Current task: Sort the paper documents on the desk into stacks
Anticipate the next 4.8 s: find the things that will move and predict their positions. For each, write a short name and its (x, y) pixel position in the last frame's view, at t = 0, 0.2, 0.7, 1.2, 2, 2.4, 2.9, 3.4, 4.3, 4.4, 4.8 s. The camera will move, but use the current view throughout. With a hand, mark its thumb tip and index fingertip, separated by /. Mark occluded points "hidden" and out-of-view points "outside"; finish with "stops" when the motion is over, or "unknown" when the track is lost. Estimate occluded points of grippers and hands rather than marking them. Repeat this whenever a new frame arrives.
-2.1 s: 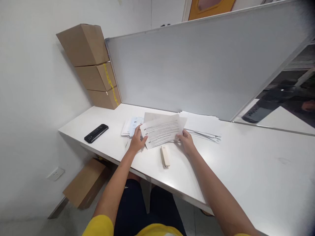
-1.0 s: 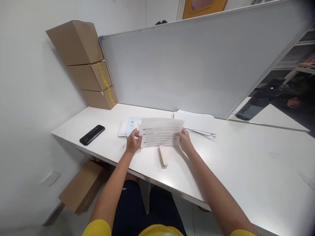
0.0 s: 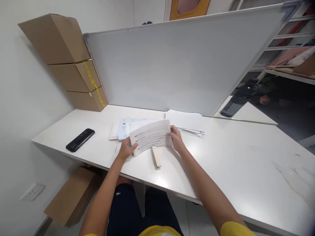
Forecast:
sheets with dense printed text: (151, 136) (151, 136) (153, 132) (194, 180) (185, 183) (183, 192) (179, 188) (179, 190) (182, 187) (183, 188) (185, 190)
left hand: (137, 142)/(137, 137) (138, 142)/(138, 137) (137, 140)/(139, 139) (142, 140)/(144, 142) (142, 141)/(144, 144) stops
right hand: (168, 134)/(167, 130) (170, 133)/(169, 131) (173, 130)/(172, 124) (210, 180)/(203, 171) (204, 187)/(195, 176) (202, 195)/(194, 184) (199, 193)/(193, 182) (198, 194)/(193, 183) (160, 180)/(156, 165) (154, 175)/(152, 161) (156, 173)/(154, 160)

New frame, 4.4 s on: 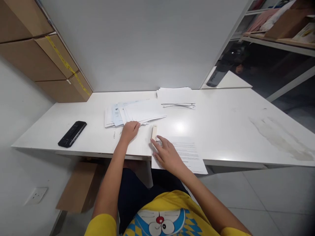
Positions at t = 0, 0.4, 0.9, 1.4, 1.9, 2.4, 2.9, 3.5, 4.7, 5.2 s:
cream stapler: (155, 133) (154, 132) (154, 132) (154, 135) (154, 135) (154, 135) (154, 135) (154, 135) (154, 135) (161, 138)
sheets with dense printed text: (183, 154) (184, 155) (184, 155) (180, 156) (185, 98) (173, 96) stops
blank white sheets: (143, 111) (143, 111) (143, 111) (143, 111) (143, 111) (143, 111) (145, 113) (158, 110) (179, 155) (186, 153)
left hand: (139, 124)/(140, 128) (139, 124)/(140, 128) (135, 122)/(135, 119) (137, 123)/(135, 117) (138, 123)/(135, 118) (138, 124)/(134, 118) (133, 124)/(135, 123) (142, 126)/(140, 116) (140, 131)/(146, 124) (164, 143)/(164, 135)
right hand: (156, 151)/(151, 140) (158, 148)/(153, 138) (156, 149)/(152, 139) (170, 167)/(161, 153) (191, 108)/(184, 95) (161, 105)/(161, 103) (162, 112)/(161, 112) (170, 108)/(169, 106) (183, 139)/(178, 136) (192, 136)/(187, 131)

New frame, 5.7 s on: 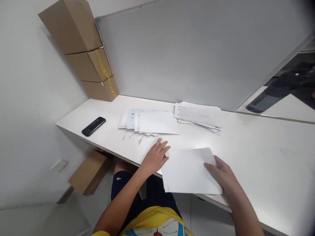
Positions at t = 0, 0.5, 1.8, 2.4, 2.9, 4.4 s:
cream stapler: (164, 148) (161, 142) (164, 150) stops
blank white sheets: (190, 170) (187, 169) (193, 115) (199, 117) stops
left hand: (168, 157)/(171, 148) (168, 159)/(171, 146) (162, 147)/(160, 135) (157, 144)/(159, 137) (141, 131)/(137, 125) (148, 132)/(149, 128)
right hand: (204, 163)/(203, 159) (203, 161)/(200, 158) (176, 122)/(177, 111) (170, 135)/(166, 131) (169, 140)/(166, 131) (176, 137)/(167, 133)

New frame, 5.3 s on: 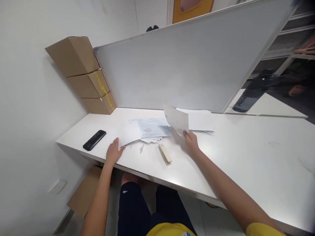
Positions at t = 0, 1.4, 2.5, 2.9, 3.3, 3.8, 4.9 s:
white sheet with faint print: (177, 121) (176, 127) (163, 146) (174, 164) (188, 186) (192, 178) (191, 176)
white form sheet: (129, 134) (154, 135) (160, 149) (175, 163) (188, 185) (193, 177) (193, 176)
left hand: (123, 146)/(119, 139) (140, 137)/(142, 139) (149, 153)/(147, 153) (152, 160)/(150, 156) (151, 152)/(152, 148) (173, 159)/(168, 143) (175, 166)/(173, 153)
right hand: (184, 131)/(181, 134) (178, 135)/(174, 129) (180, 138)/(174, 130) (192, 165)/(187, 156) (205, 177)/(201, 170) (208, 171)/(204, 162) (207, 178)/(206, 170)

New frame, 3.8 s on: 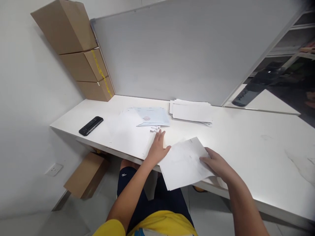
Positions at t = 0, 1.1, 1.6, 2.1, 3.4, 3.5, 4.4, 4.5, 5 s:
white sheet with faint print: (186, 163) (185, 162) (186, 132) (187, 108) (190, 110) stops
white form sheet: (186, 163) (186, 163) (188, 134) (189, 109) hidden hidden hidden hidden hidden
printed invoice sheet: (121, 131) (121, 131) (121, 131) (121, 131) (144, 158) (152, 157) (170, 162) (173, 163) (165, 163)
white sheet with oval stamp: hidden hidden hidden hidden (122, 119) (122, 119) (146, 154) (148, 157) (163, 161)
left hand: (169, 146)/(165, 132) (170, 153)/(169, 141) (171, 155)/(167, 139) (170, 155)/(167, 140) (118, 144)/(117, 137) (124, 137)/(120, 128) unknown
right hand: (201, 159)/(197, 151) (199, 165)/(198, 158) unknown

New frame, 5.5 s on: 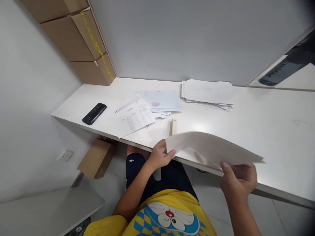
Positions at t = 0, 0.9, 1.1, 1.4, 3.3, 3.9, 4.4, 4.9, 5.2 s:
printed invoice sheet: (212, 149) (191, 158) (192, 162) (193, 163) hidden hidden hidden hidden hidden
white sheet with oval stamp: (212, 149) (191, 158) (192, 163) (193, 164) (205, 94) stops
sheets with printed table: (134, 117) (134, 117) (134, 117) (134, 117) (134, 117) (128, 120) (170, 127) (178, 126) (186, 141)
left hand: (174, 150)/(176, 143) (162, 159)/(164, 154) (172, 144)/(171, 130) (168, 139)/(165, 129) (136, 133)/(134, 123) (113, 145)/(116, 138) (154, 160)/(161, 154) (159, 152)/(161, 149) (149, 136)/(141, 127)
right hand: (222, 160)/(232, 160) (214, 158)/(212, 154) (214, 159)/(211, 155) (216, 161)/(212, 156) (203, 107)/(202, 103) (196, 110)/(191, 106) (200, 112)/(179, 119) (197, 132)/(194, 133) (198, 140)/(192, 140)

